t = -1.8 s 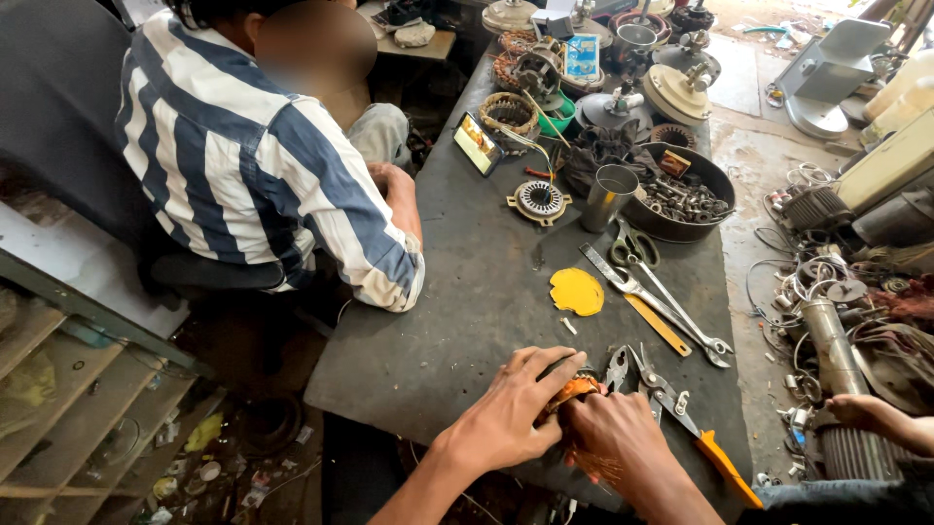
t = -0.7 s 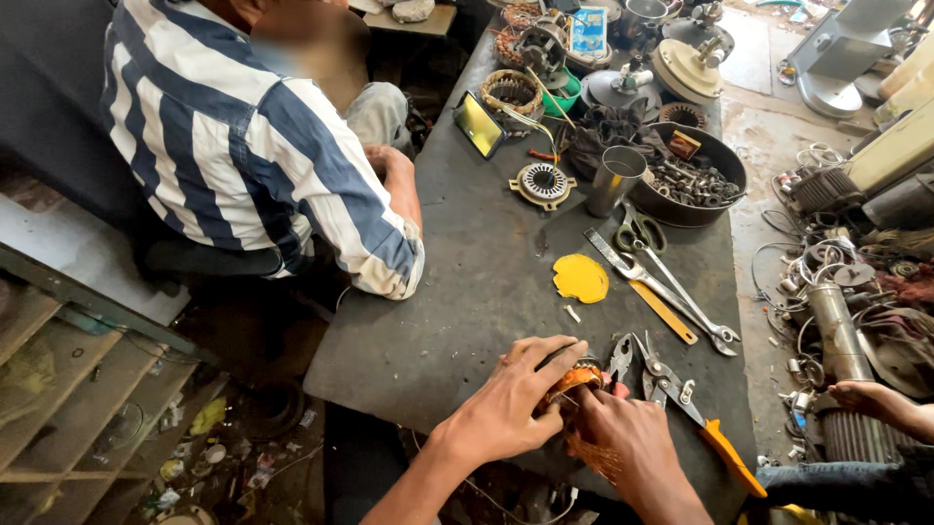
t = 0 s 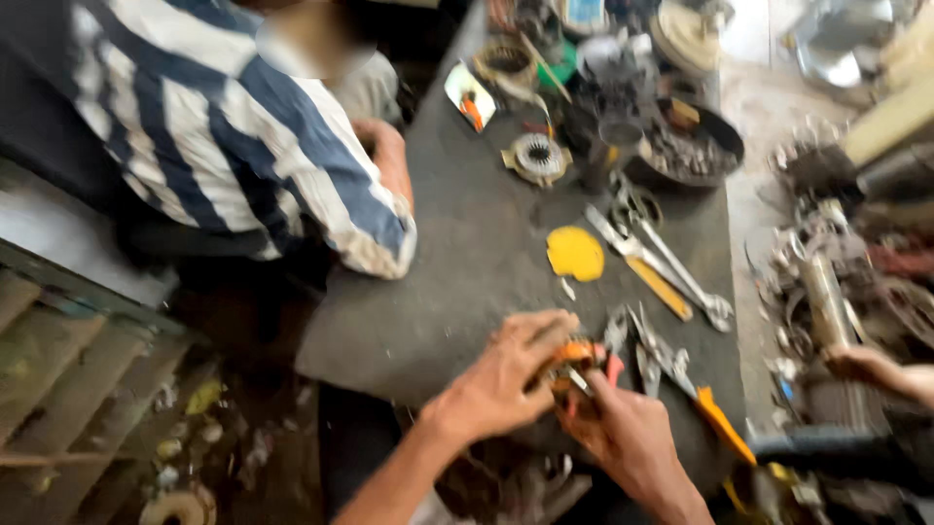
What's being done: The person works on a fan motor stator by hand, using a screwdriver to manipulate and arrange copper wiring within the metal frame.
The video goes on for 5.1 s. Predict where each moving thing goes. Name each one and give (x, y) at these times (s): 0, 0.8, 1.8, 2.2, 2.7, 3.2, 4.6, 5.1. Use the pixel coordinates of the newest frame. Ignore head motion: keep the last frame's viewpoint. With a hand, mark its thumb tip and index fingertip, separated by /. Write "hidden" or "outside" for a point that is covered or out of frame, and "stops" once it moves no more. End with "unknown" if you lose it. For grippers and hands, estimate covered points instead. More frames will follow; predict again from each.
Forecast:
yellow-handled screwdriver: (587, 389) hidden hidden hidden hidden hidden (590, 409) (594, 414)
right hand: (567, 419)/(581, 392) (551, 402)/(574, 386) (563, 410)/(573, 384) (578, 407)/(575, 382) (572, 421)/(573, 399) (566, 403)/(575, 378) (572, 404)/(574, 382) (583, 412)/(574, 390)

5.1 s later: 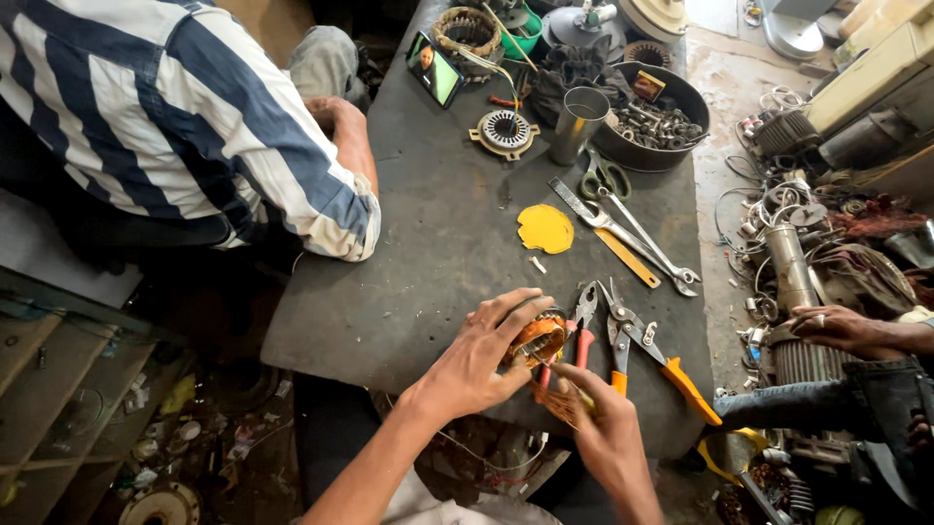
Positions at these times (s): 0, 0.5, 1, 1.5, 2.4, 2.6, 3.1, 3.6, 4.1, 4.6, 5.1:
fan motor stator with copper windings: (537, 338) (534, 341) (535, 338) (532, 341) (522, 339) (520, 335) (504, 338) (500, 340) (504, 336) (504, 333) (532, 334)
yellow-handled screwdriver: (575, 391) (557, 396) (550, 378) (533, 377) (522, 400) (524, 403) hidden hidden hidden hidden (564, 402)
left hand: (525, 367)/(545, 298) (521, 367)/(541, 298) (519, 369)/(539, 298) (514, 376)/(535, 302) (500, 390)/(523, 342) (510, 385)/(515, 374) (505, 406)/(516, 401) (518, 401)/(513, 400) (482, 443)/(475, 425) (468, 382)/(477, 304) (527, 371)/(536, 307)
right hand: (564, 389)/(555, 369) (567, 413)/(548, 370) (541, 383)/(543, 366) (531, 387)/(539, 367) (532, 391)/(530, 388) (531, 403)/(530, 402) (538, 352)/(524, 312) (528, 357)/(512, 320) (528, 349)/(516, 315) (550, 347)/(540, 315) (553, 400)/(560, 381)

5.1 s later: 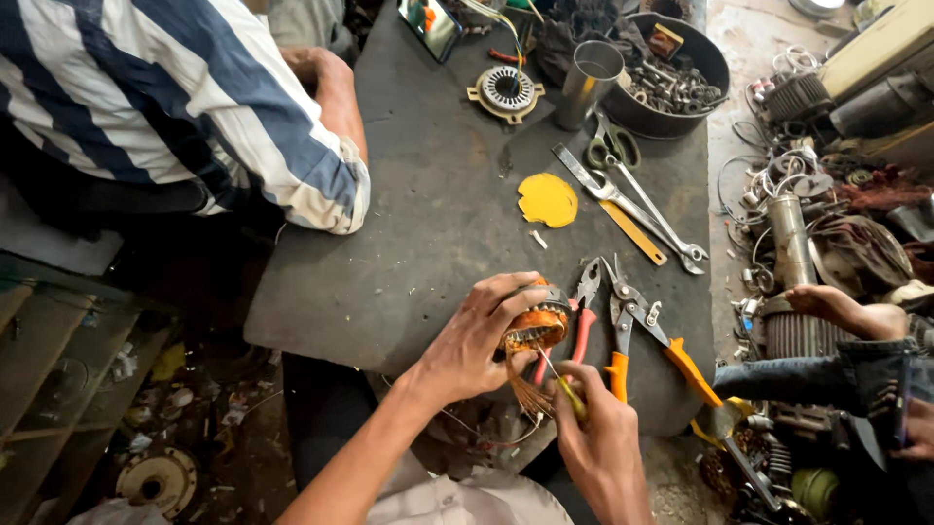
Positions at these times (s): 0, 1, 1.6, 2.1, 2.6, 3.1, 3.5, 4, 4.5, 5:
fan motor stator with copper windings: (534, 319) (539, 325) (535, 328) (534, 324) (534, 324) (533, 326) (533, 330) (539, 324) (515, 331) (514, 331)
yellow-handled screwdriver: (565, 389) (561, 391) (556, 375) (561, 384) (530, 366) hidden hidden hidden hidden hidden
left hand: (527, 357)/(540, 292) (536, 364)/(544, 298) (543, 366)/(538, 291) (536, 363)/(535, 290) (522, 359)/(534, 294) (527, 359)/(531, 290) (538, 366)/(536, 293) (519, 373)/(525, 359) (506, 369)/(511, 354) (501, 377)/(495, 370)
right hand: (554, 387)/(561, 367) (546, 383)/(550, 369) (545, 373)/(551, 351) (539, 373)/(554, 358) (514, 365)/(522, 345) (520, 368)/(524, 352) (524, 399)/(518, 369) (533, 406)/(528, 379) (525, 301)/(516, 280) (523, 301)/(515, 288)

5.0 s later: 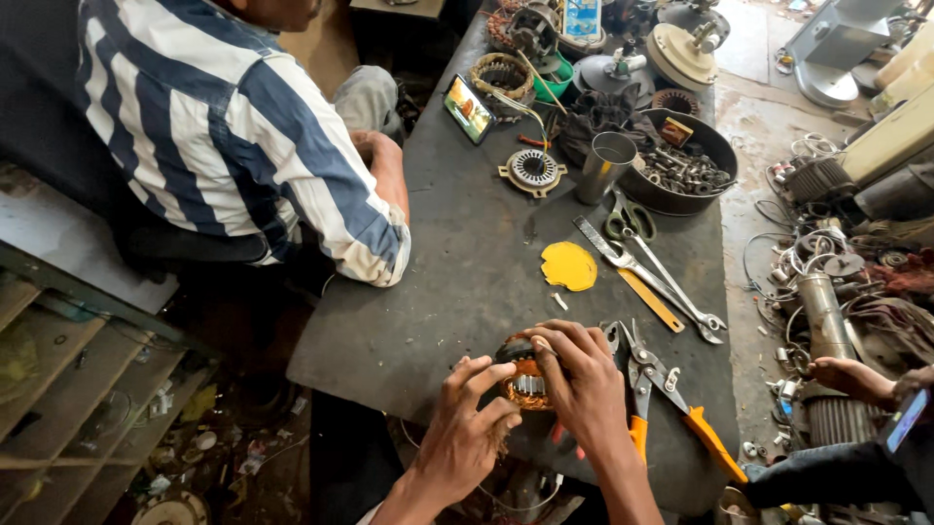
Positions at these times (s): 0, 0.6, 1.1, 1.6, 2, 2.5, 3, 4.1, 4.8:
left hand: (516, 418)/(511, 411) (525, 438)/(522, 434) (542, 459)/(498, 476) (423, 436)/(426, 405) (549, 434)/(536, 426) (561, 502)/(510, 492) (422, 384)/(444, 390) (482, 470)/(466, 477) (503, 406)/(510, 431)

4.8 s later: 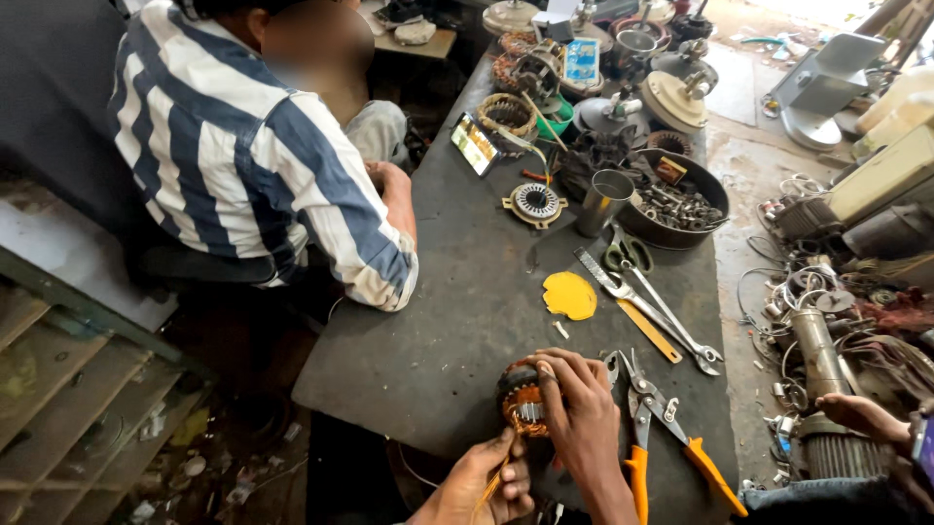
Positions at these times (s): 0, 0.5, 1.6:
left hand: (508, 428)/(514, 453) (490, 492)/(470, 504) (492, 478)/(484, 478)

